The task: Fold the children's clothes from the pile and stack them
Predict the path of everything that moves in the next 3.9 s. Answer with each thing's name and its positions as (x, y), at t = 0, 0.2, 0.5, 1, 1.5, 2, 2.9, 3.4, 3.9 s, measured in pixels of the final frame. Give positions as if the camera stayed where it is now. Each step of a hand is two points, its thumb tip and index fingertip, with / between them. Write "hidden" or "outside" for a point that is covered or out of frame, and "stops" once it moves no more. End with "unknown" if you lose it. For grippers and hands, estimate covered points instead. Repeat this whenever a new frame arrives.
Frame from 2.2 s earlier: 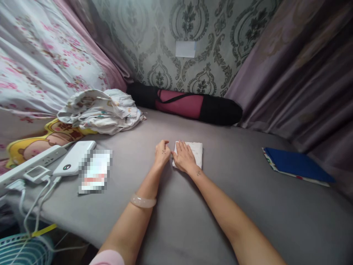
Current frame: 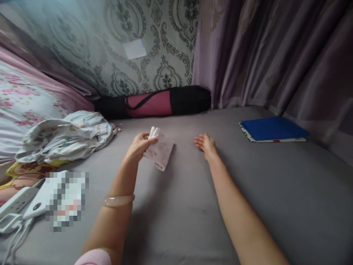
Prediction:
right hand: (205, 135)/(198, 135) (203, 136)/(199, 135) (201, 137)/(198, 136) (199, 139)/(195, 138) (197, 139)/(194, 139) (197, 140)/(195, 140) (195, 140)/(192, 141) (192, 140)/(189, 140) (179, 148)/(177, 147)

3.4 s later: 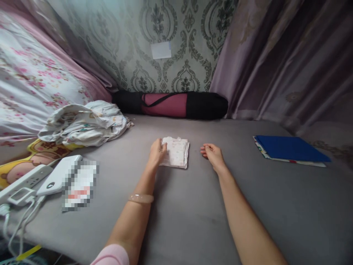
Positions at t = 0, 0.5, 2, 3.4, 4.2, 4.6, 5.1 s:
small pale pink patterned garment: (175, 152) (175, 153) (230, 160) (282, 148) (285, 152) (292, 152) (276, 138)
left hand: (166, 144)/(164, 140) (173, 144)/(171, 145) (191, 147)/(188, 144) (190, 155)/(187, 148) (190, 155)/(187, 149) (191, 155)/(189, 148) (192, 152)/(188, 145)
right hand: (205, 146)/(202, 146) (191, 152)/(189, 150) (241, 149)/(240, 147) (300, 138)/(303, 135) (273, 138)/(276, 136) (272, 139)/(276, 137) (244, 146)/(247, 132)

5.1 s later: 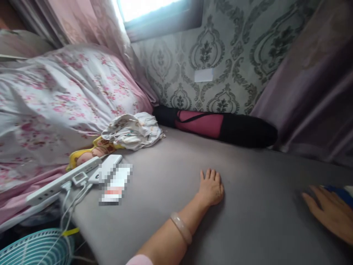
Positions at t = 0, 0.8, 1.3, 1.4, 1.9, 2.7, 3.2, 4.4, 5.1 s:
lion-print long-sleeve child's shirt: (119, 127) (119, 127) (119, 127) (119, 127) (121, 128) (140, 151) outside outside outside
left hand: (224, 184)/(219, 174) (205, 178)/(206, 175) (127, 132)/(129, 131) (117, 130)/(119, 128) (114, 128)/(112, 128) (151, 119)/(155, 120) outside (201, 247)/(214, 245) (176, 178)/(174, 170)
right hand: (303, 198)/(308, 178) (237, 207)/(236, 194) (237, 207)/(236, 194) (237, 207)/(236, 194) (236, 207)/(235, 194) (234, 201)/(230, 192) outside/(202, 221) outside/(216, 249) unknown

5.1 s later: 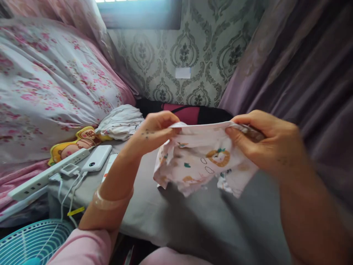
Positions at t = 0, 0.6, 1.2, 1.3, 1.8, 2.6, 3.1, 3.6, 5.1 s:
lion-print long-sleeve child's shirt: (201, 158) (203, 182) (205, 177) (204, 175) (209, 136) (205, 134) (208, 128) (209, 131) (198, 179)
left hand: (182, 131)/(178, 130) (189, 161)/(187, 155) (185, 146)/(183, 149) (185, 140)/(183, 143) (188, 116)/(186, 117) (188, 106)/(187, 109) (196, 103)/(195, 105) (201, 99)/(200, 101) (185, 143)/(184, 145)
right hand: (232, 131)/(230, 128) (215, 154)/(214, 155) (220, 153)/(216, 151) (221, 149)/(218, 148) (225, 126)/(223, 124) (225, 117)/(222, 115) (230, 111)/(229, 109) (231, 110)/(230, 108) (215, 151)/(213, 151)

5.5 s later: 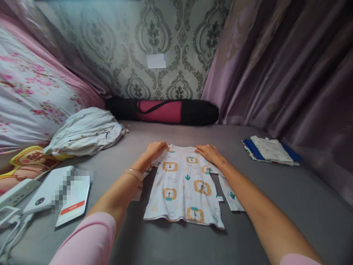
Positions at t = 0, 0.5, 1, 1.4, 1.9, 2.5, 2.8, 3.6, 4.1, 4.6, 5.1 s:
lion-print long-sleeve child's shirt: (184, 183) (183, 171) (184, 171) (184, 171) (187, 172) (188, 170) (187, 170) (186, 169) (184, 170) stops
left hand: (167, 147)/(166, 148) (168, 139)/(166, 141) (180, 148)/(178, 145) (181, 151)/(179, 144) (193, 151)/(198, 146) (203, 156)/(202, 149) (206, 159)/(202, 150) (210, 157)/(208, 148) (210, 157)/(208, 149) (208, 157)/(209, 145) (172, 149)/(173, 143)
right hand: (196, 150)/(196, 150) (196, 143)/(195, 144) (189, 149)/(190, 143) (214, 143)/(210, 146) (223, 181)/(229, 177) (248, 157)/(240, 153) (254, 167)/(247, 162) (260, 155)/(260, 155) (266, 166)/(267, 163) (205, 144)/(202, 145) (199, 148)/(204, 144)

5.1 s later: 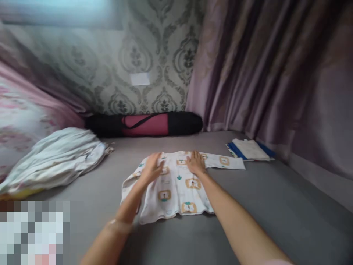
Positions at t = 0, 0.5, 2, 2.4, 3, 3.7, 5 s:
left hand: (163, 162)/(163, 156) (132, 193)/(121, 200) (111, 169)/(101, 170) (104, 158)/(100, 161) (104, 163)/(94, 166) (138, 195)/(134, 196) (136, 222)/(145, 224)
right hand: (189, 158)/(193, 153) (170, 155)/(168, 150) (146, 164)/(150, 156) stops

